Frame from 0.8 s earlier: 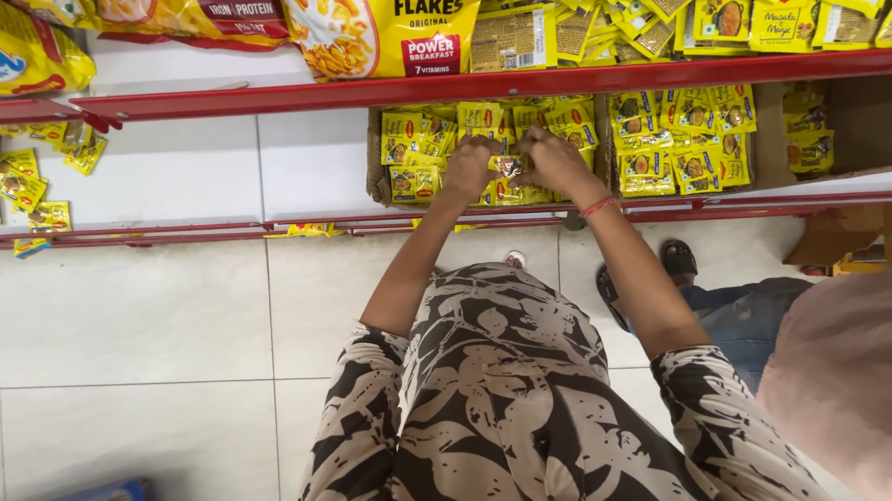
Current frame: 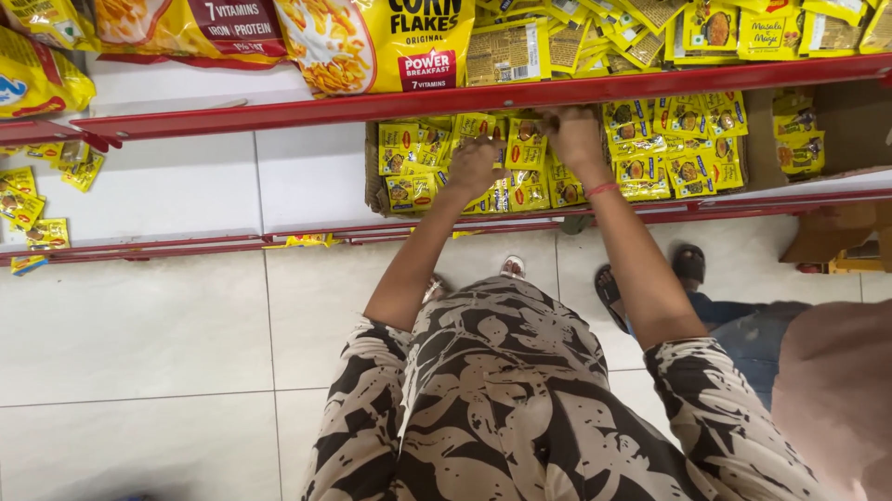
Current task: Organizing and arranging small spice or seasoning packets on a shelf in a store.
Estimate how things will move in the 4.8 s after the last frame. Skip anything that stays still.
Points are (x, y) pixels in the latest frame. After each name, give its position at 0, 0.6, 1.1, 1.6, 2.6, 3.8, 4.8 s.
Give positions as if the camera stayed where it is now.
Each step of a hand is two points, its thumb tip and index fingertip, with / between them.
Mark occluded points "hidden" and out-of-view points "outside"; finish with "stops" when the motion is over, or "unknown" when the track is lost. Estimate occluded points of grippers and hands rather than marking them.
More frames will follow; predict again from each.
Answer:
yellow seasoning sachet: (525, 145) (506, 142) hidden hidden hidden hidden hidden
left hand: (507, 178)/(504, 148) (482, 150)/(485, 133) (427, 127)/(422, 102) (431, 154)/(433, 155) (451, 184)/(450, 163) (402, 160)/(404, 143) (427, 164)/(437, 156)
right hand: (537, 125)/(536, 115) (522, 125)/(518, 114) (484, 115)/(490, 105) (487, 133)/(463, 109) (478, 187)/(474, 153) (463, 166)/(447, 142) (471, 180)/(481, 159)

